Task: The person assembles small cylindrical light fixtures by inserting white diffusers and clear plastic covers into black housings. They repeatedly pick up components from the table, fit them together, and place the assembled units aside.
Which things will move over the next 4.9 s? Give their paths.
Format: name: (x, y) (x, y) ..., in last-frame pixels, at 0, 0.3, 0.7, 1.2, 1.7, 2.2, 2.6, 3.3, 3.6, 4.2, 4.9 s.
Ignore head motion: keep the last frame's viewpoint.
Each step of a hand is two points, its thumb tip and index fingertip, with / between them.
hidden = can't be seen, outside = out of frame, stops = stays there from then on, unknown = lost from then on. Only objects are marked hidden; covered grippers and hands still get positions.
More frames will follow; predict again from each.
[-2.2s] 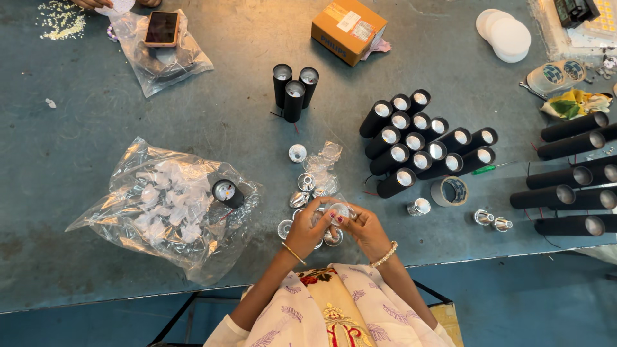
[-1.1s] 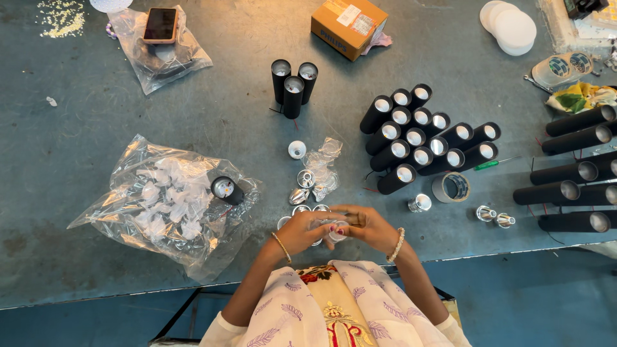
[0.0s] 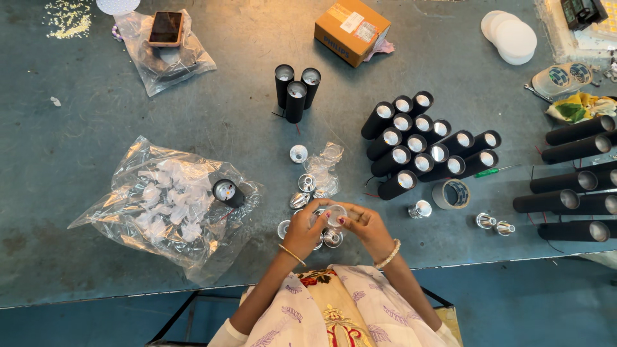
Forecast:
silver reflector cup: (335, 216) (341, 217) (337, 224) (344, 218) (343, 220) (353, 216) (368, 214) (456, 220) stops
left hand: (327, 214)/(332, 206) (334, 218)/(334, 208) (334, 226)/(342, 215) (338, 222)/(344, 212) (334, 216)/(338, 205) (343, 213)/(347, 219) (341, 210)/(343, 225) (331, 201)/(323, 209) (290, 187)/(304, 213) (259, 202)/(271, 204) (255, 208)/(267, 210)
right hand: (341, 220)/(332, 207) (344, 219)/(335, 208) (342, 225)/(331, 219) (347, 218)/(337, 213) (355, 221)/(339, 217) (361, 224)/(348, 205) (374, 226)/(370, 204) (443, 221)/(450, 226) (453, 223)/(456, 223) (320, 190)/(319, 179) (324, 194)/(320, 180)

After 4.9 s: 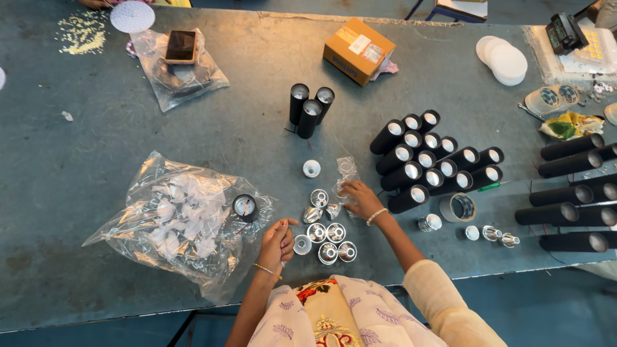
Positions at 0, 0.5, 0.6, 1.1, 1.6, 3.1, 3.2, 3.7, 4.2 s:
pile of clear lens packets: (345, 183) (364, 219) (364, 217) (357, 215) (357, 221) (411, 265) stops
left hand: (285, 222)/(295, 224) (289, 226)/(299, 228) (287, 228)/(296, 229) (300, 231)/(309, 233) (317, 237)/(320, 235) (342, 258)/(345, 255) stops
right hand: (344, 208)/(340, 193) (352, 212)/(355, 198) (353, 213)/(354, 198) (355, 200)/(365, 190) (353, 207)/(348, 210) (366, 263)/(366, 259) (371, 258)/(370, 249) (373, 255)/(369, 225) (373, 256)/(368, 226)

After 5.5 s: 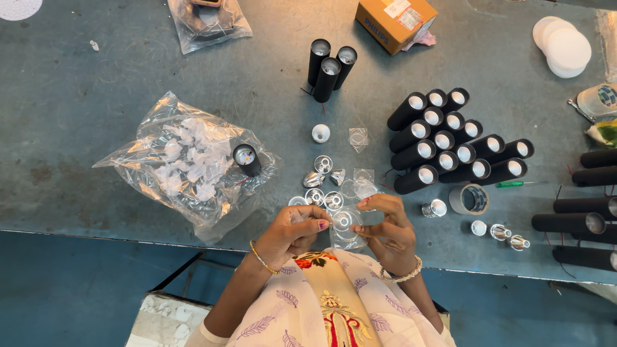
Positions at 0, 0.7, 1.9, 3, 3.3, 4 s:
clear lens in plastic sleeve: (345, 229) (345, 231) (336, 224) (341, 222) (337, 222) (327, 218)
right hand: (351, 233)/(358, 231) (350, 233)/(359, 232) (343, 229)/(338, 219) (350, 225)/(347, 222) (352, 222)/(349, 219) (349, 215)/(354, 207)

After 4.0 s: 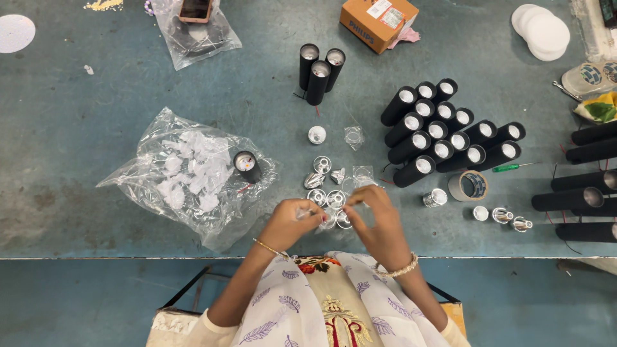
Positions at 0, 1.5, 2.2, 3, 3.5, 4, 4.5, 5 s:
silver reflector cup: (438, 198) (438, 198) (435, 194) (437, 196) (441, 195) (427, 203) (426, 205) (414, 192)
clear lens in plastic sleeve: (326, 218) (400, 209) (414, 198) (415, 197) (415, 195) (405, 198) (405, 202) (393, 198)
left hand: (325, 218)/(323, 221) (396, 204)/(404, 206) (421, 200)/(416, 196) (418, 198)/(418, 200) (432, 195)/(427, 197) (420, 201)/(419, 192) (420, 204)/(419, 193) (406, 198)/(408, 182)
right hand: (346, 213)/(350, 204) (452, 201)/(456, 196) (438, 204)/(441, 196) (432, 204)/(440, 186) (434, 206)/(443, 180) (421, 207)/(411, 196) (420, 208)/(409, 198) (414, 199)/(401, 189)

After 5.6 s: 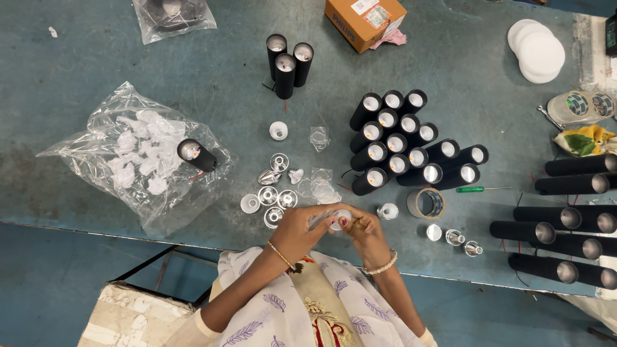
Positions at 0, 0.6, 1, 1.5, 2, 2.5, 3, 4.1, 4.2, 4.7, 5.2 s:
silver reflector cup: (433, 232) (433, 232) (433, 232) (433, 232) (433, 232) (433, 232) (433, 232) (433, 232) (433, 232) (433, 232) (436, 219)
silver reflector cup: (339, 220) (338, 228) (342, 206) (334, 224) (333, 226) (337, 217) (332, 230) (353, 206) (360, 206) (414, 221) (427, 220)
clear lens in plastic sleeve: (319, 219) (320, 221) (320, 212) (318, 221) (315, 221) (315, 216) (315, 221) (301, 194) (297, 191) hidden hidden
left hand: (331, 222)/(338, 206) (327, 227)/(337, 213) (335, 208)/(338, 189) (330, 219)/(344, 208) (330, 218)/(337, 213) (331, 215)/(342, 200) (326, 226)/(339, 214) (315, 187)/(315, 196) (311, 186)/(314, 195) (315, 177)/(319, 194) (307, 176)/(304, 193)
right hand: (342, 220)/(333, 209) (337, 229)/(326, 216) (344, 208)/(332, 202) (335, 225)/(322, 216) (338, 223)/(321, 214) (337, 217)/(325, 210) (332, 230)/(318, 217) (364, 212)/(350, 198) (367, 213)/(359, 201) (402, 222)/(412, 225) (421, 222)/(439, 218)

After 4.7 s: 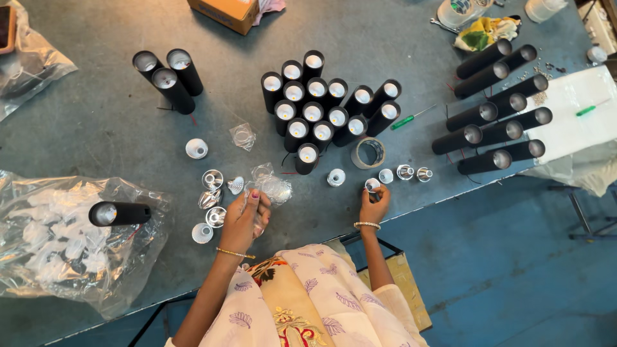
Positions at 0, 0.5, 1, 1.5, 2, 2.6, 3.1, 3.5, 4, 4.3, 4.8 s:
pile of clear lens packets: (271, 185) (271, 185) (271, 185) (261, 186) (264, 187) (259, 192) (261, 197) stops
clear lens in plastic sleeve: hidden hidden hidden hidden hidden (269, 200) (280, 217) (285, 227) (284, 241) (286, 242) (284, 227)
left hand: (254, 190)/(266, 203) (246, 191)/(251, 208) (218, 195)/(235, 201) (199, 194)/(208, 217) (217, 194)/(224, 213) (247, 203)/(254, 202) (263, 222)/(267, 219) (266, 229)/(272, 227) (267, 232)/(275, 232) (270, 237)/(274, 235) (257, 228)/(265, 228)
right hand: (364, 188)/(375, 187) (381, 181)/(395, 170) (379, 183)/(385, 169) (269, 180)/(275, 170) (271, 176)/(276, 176) (286, 194)/(284, 195) (297, 208)/(295, 208) (299, 219)/(289, 216) (294, 225)/(286, 222) (293, 227)/(285, 224) (294, 236)/(292, 234)

